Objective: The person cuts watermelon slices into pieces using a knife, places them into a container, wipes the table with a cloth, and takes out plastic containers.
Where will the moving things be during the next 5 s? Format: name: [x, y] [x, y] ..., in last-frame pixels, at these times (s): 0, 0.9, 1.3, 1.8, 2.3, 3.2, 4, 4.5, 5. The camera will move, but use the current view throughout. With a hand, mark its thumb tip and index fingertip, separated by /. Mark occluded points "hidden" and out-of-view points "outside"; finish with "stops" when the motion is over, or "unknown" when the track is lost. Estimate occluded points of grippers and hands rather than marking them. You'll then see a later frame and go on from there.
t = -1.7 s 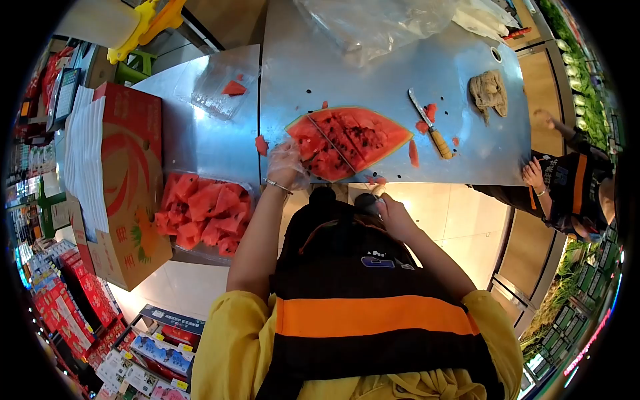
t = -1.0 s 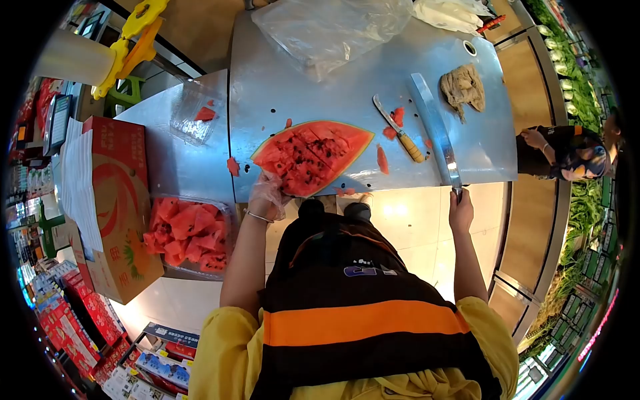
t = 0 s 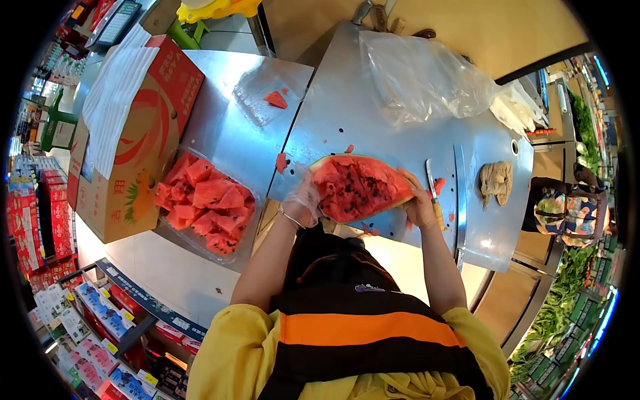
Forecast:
watermelon slice: [360, 187] [300, 87] [291, 86] [284, 80] [291, 80] [387, 187] stops
long steel knife: [460, 205] [460, 205] [460, 205] [460, 205] [460, 205] [460, 205] [459, 213] [409, 230] [399, 252]
left hand: [312, 175]/[325, 171] [247, 108]/[264, 97] [250, 109]/[270, 98] [260, 105]/[280, 92] [255, 106]/[278, 90] [361, 153]/[368, 157] [351, 183]/[351, 170] [347, 202]/[345, 180] [347, 208]/[350, 185]
right hand: [412, 186]/[400, 169] [300, 30]/[303, 38] [273, 44]/[288, 51] [270, 42]/[284, 46] [288, 33]/[297, 40] [435, 192]/[432, 185] [461, 265]/[468, 260] [421, 298]/[423, 295] [390, 319]/[391, 318]

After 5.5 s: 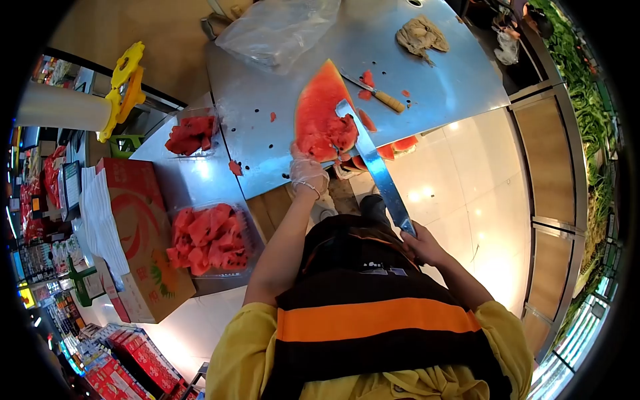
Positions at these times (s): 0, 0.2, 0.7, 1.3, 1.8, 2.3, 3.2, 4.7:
long steel knife: [376, 167] [389, 184] [384, 177] [409, 166] [406, 82] [413, 91] stops
small curved knife with wooden handle: [374, 92] [374, 92] [374, 92] [374, 92] [374, 92] [400, 93] [375, 126] [352, 146]
left hand: [312, 159]/[295, 139] [308, 159]/[292, 140] [316, 158]/[301, 141] [316, 158]/[301, 142] [314, 143]/[307, 125] [320, 138]/[319, 127] [331, 146]/[311, 128] [333, 149]/[312, 129]
right hand: [403, 234]/[404, 234] [415, 248]/[414, 248] [407, 244]/[407, 245] [421, 233]/[422, 232] [434, 124]/[442, 111] [405, 109]/[406, 108] [386, 139]/[391, 141] [364, 160]/[367, 157]

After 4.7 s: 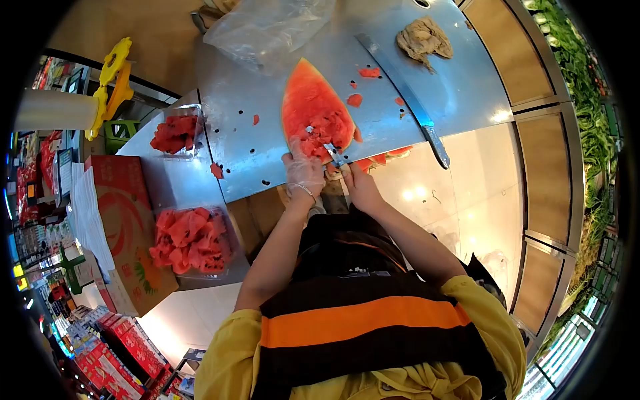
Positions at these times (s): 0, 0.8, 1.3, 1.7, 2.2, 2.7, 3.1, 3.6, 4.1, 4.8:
watermelon slice: [315, 113] [312, 113] [310, 116] [310, 116] [325, 110] [318, 129] [326, 234] [379, 236] [427, 208] [421, 171]
small curved knife with wooden handle: [335, 156] [350, 128] [354, 131] [404, 129] [394, 143] [435, 106] [435, 92] [437, 81] stops
left hand: [314, 159]/[293, 137] [298, 157]/[298, 153] [199, 131]/[193, 132] [225, 132]/[217, 122] [304, 119]/[308, 110] [310, 159]/[303, 142] [334, 264]/[322, 252] [388, 245]/[374, 244] [432, 213]/[423, 213] [425, 180]/[417, 179]
right hand: [346, 173]/[350, 169] [370, 137]/[377, 138] [363, 142]/[371, 148] [396, 137]/[392, 145] [403, 152]/[396, 160] [462, 117]/[464, 110] [463, 119]/[464, 110] [405, 226]/[402, 225] [441, 201]/[430, 196] [437, 163]/[431, 163]

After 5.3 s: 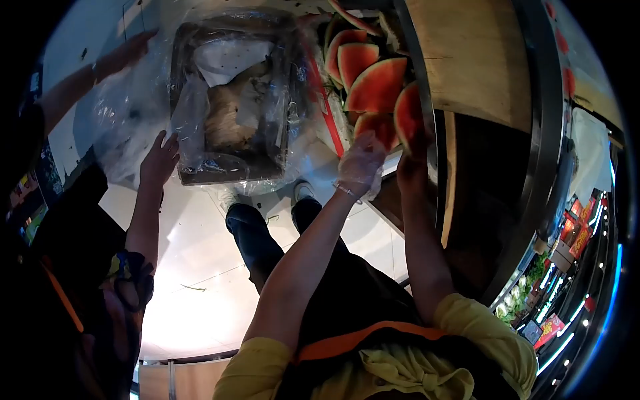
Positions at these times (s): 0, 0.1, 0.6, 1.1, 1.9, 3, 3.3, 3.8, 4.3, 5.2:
watermelon slice: [411, 115] [413, 101] hidden hidden hidden hidden hidden hidden hidden hidden
long steel knife: [547, 149] [547, 149] [547, 149] [547, 149] [547, 149] [592, 148] hidden [583, 251] [560, 199] [545, 212]
beige cloth: [564, 179] [564, 179] [564, 179] [564, 179] [564, 179] [564, 161] [605, 198] [574, 151] [560, 166] [560, 166]
left hand: [379, 149]/[372, 137] [362, 161]/[354, 148] [319, 199]/[314, 190] [302, 239]/[295, 226] [380, 313]/[380, 318] [558, 278]/[555, 267] [583, 284]/[581, 271] [559, 335]/[557, 322] [555, 278]/[536, 266] outside
right hand: [423, 149]/[417, 136] [422, 135]/[419, 120] [417, 119]/[411, 116] [348, 210]/[348, 201] [556, 277]/[558, 269] [590, 186]/[593, 174] unknown

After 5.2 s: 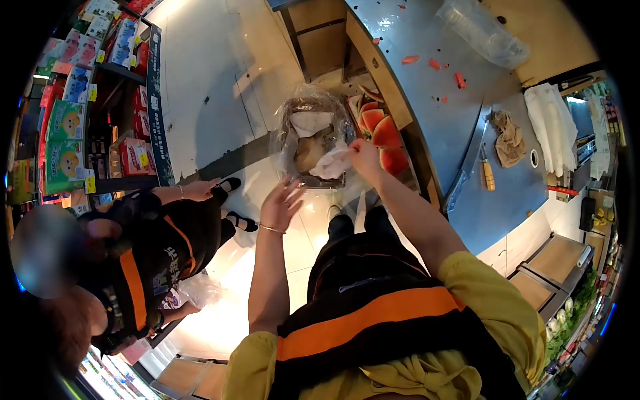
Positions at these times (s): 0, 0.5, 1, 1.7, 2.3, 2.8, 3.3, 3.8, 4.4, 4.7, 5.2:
long steel knife: [470, 160] [470, 160] [470, 160] [484, 157] [475, 155] [480, 145] [480, 173] [460, 184] [493, 163] [512, 134] [503, 119]
beige cloth: [508, 139] [508, 139] [508, 139] [530, 151] [465, 149] [451, 146] [478, 134] [528, 136] [519, 179] [557, 212] [525, 209]
left hand: [286, 185]/[295, 176] [313, 215]/[319, 214] [452, 206]/[445, 190] [491, 198]/[483, 191] [461, 222]/[449, 207] [445, 225]/[438, 217] [439, 241]/[442, 223] [402, 265]/[403, 248] [461, 225]/[460, 209] [489, 195]/[484, 181] [494, 170]/[488, 158]
right hand: [348, 150]/[350, 147] [360, 158]/[363, 148] [507, 165]/[517, 156] [532, 158]/[526, 146] [501, 165]/[492, 146] [467, 163]/[462, 148] [490, 146]/[488, 133] [541, 139]/[540, 136] [529, 188]/[537, 175] [569, 211]/[572, 206] [520, 213]/[524, 204]

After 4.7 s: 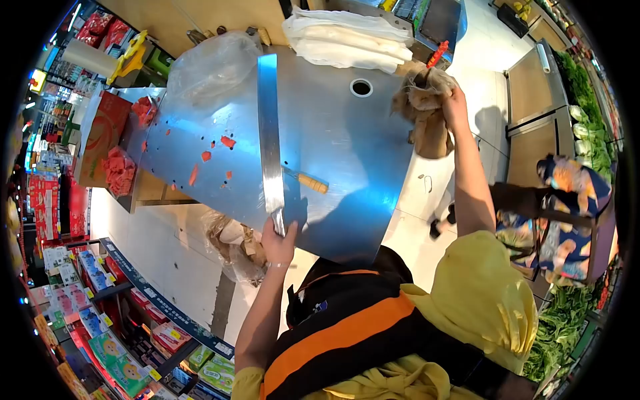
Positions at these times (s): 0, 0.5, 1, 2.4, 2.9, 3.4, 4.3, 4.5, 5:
long steel knife: [270, 145] [277, 124] [228, 158] [193, 228] [242, 128] [290, 98] [304, 111] stops
small curved knife with wooden handle: [303, 179] [303, 179] [268, 199] [250, 262] [279, 172] [318, 119] [325, 128] stops
beige cloth: [425, 108] [393, 146] [362, 89] [276, 119] [290, 148] [384, 122] [260, 218] [312, 184] [201, 243]
left hand: [294, 224]/[281, 218] [309, 173]/[293, 174] [280, 217]/[273, 213] [261, 272]/[253, 268] [288, 186]/[282, 183] [327, 124]/[316, 127] [214, 283]/[212, 280] [212, 317]/[211, 316] [225, 317]/[227, 316]
right hand: [436, 88]/[433, 78] [383, 165]/[379, 152] [369, 100]/[377, 83] [275, 112]/[265, 103] [285, 154]/[270, 145] [403, 140]/[389, 121] [278, 220]/[268, 201] [317, 191]/[310, 169] [213, 247]/[203, 232]

